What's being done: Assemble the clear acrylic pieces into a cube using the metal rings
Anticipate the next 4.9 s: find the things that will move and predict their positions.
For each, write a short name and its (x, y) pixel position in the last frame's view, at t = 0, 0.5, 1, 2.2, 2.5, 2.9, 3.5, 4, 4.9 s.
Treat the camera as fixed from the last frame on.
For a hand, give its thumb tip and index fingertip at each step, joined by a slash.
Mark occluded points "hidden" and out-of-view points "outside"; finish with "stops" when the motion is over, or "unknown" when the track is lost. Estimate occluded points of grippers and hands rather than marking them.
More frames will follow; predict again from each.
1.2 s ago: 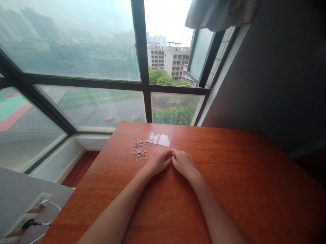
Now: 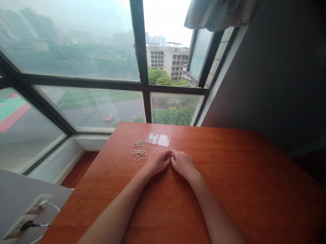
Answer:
left hand: (170, 157)/(171, 158) (170, 158)/(171, 158) (169, 158)/(171, 158) (169, 158)/(171, 158) (170, 158)/(171, 158) (169, 158)/(170, 158) (169, 158)/(170, 158) (169, 157)/(171, 158) (153, 144)/(155, 142)

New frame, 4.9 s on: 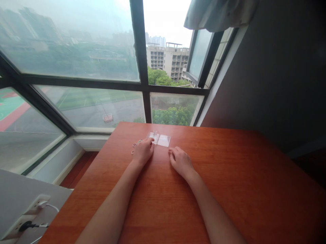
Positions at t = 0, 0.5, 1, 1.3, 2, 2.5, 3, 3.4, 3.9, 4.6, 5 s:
clear plastic hinged box: (159, 139) (169, 143) stops
pile of small rings: (135, 148) (135, 148) (135, 148) (135, 148) (143, 154) (164, 160) (160, 162) (169, 162) (168, 161) (168, 161) (167, 164)
left hand: (153, 144)/(155, 142) (165, 151)/(168, 147) (168, 154)/(171, 147) (161, 149)/(163, 141) (151, 145)/(151, 148) (173, 159)/(171, 163) (153, 172)/(153, 161) (165, 161)/(166, 161) (162, 157)/(160, 156) (163, 160)/(163, 158) (162, 153)/(164, 145)
right hand: (171, 154)/(169, 152) (175, 153)/(174, 146) (176, 153)/(174, 148) (176, 152)/(175, 144) (175, 152)/(173, 146) (177, 152)/(173, 146) (172, 154)/(169, 152) (175, 154)/(172, 153) (172, 167)/(176, 160) (173, 158)/(171, 154) (179, 153)/(176, 145)

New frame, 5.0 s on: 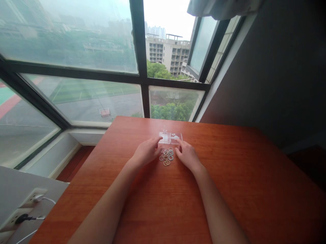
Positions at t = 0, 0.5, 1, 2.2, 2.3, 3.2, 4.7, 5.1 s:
clear plastic hinged box: (170, 138) (170, 143) (170, 145) stops
left hand: (161, 148)/(163, 140) (159, 151)/(162, 149) (159, 152)/(162, 151) (158, 148)/(160, 148) (158, 147)/(160, 148) (158, 147)/(160, 148) (157, 139)/(157, 140) (158, 140)/(158, 141)
right hand: (177, 149)/(174, 141) (174, 151)/(171, 151) (174, 152)/(171, 154) (174, 157)/(172, 158) (174, 157)/(172, 158) (173, 155)/(172, 157) stops

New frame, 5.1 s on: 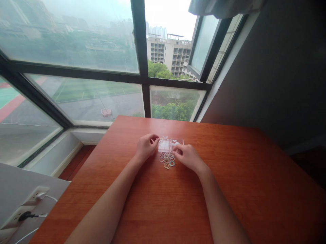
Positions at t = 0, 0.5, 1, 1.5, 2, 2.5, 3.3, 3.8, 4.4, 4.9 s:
small pale ring: hidden hidden (173, 144) (172, 146) (171, 146) (162, 139) hidden hidden hidden hidden
left hand: (158, 140)/(159, 140) (159, 141)/(160, 141) (163, 143)/(164, 143) (170, 147)/(171, 149) (170, 147)/(170, 149) (162, 139)/(161, 140) (160, 139)/(161, 138) (159, 140)/(161, 138) (164, 142)/(165, 142) (172, 146)/(172, 149)
right hand: (175, 153)/(173, 154) (173, 161)/(172, 162) (175, 147)/(174, 148) (175, 146)/(174, 146) (174, 146)/(174, 147) (174, 147)/(173, 148) (175, 157)/(172, 158) (175, 157)/(173, 158) (175, 149)/(173, 149) (174, 149)/(172, 147)

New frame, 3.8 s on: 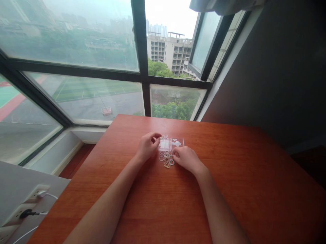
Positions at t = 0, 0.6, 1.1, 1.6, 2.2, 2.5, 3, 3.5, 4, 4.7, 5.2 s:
small pale ring: hidden (173, 146) (171, 145) (160, 137) hidden hidden hidden hidden hidden hidden hidden
small pale ring: hidden hidden hidden hidden hidden hidden (172, 153) (172, 146) (171, 145) (164, 140) hidden
left hand: (159, 139)/(162, 137) (164, 141)/(165, 141) (172, 145)/(172, 147) (159, 137)/(159, 138) (159, 138)/(160, 138) (159, 138)/(161, 138) (161, 140)/(162, 140) (172, 146)/(172, 147) (170, 146)/(169, 147) (163, 141)/(162, 142) (159, 139)/(159, 139)
right hand: (176, 156)/(173, 157) (175, 148)/(173, 148) (174, 148)/(172, 146) (174, 148)/(172, 148) (175, 152)/(173, 154) (174, 162)/(172, 162) (175, 155)/(173, 156) (175, 147)/(174, 147) (174, 146)/(173, 147) (171, 155)/(171, 156) (170, 156)/(171, 157)

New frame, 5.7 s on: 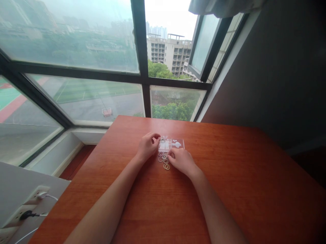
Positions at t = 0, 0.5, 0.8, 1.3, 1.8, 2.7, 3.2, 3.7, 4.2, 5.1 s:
small pale ring: hidden (171, 148) (172, 144) (171, 144) (161, 140) hidden hidden hidden hidden hidden
small white ring: (173, 161) (173, 161) (173, 161) (173, 161) (173, 161) (173, 162) (172, 149) (171, 146) (171, 146) (160, 140)
left hand: (160, 139)/(160, 139) (161, 140)/(162, 139) (167, 143)/(169, 144) (168, 146)/(169, 148) (159, 139)/(159, 141) (160, 138)/(160, 139) (163, 141)/(165, 142) (171, 147)/(170, 149) (169, 148)/(170, 150) (158, 139)/(159, 139)
right hand: (169, 157)/(170, 158) (172, 151)/(171, 152) (174, 146)/(175, 147) (174, 146)/(174, 146) (177, 145)/(176, 145) (176, 160)/(175, 162) (175, 152)/(174, 152) (175, 147)/(175, 146) (175, 147)/(174, 147) (175, 149)/(174, 149)

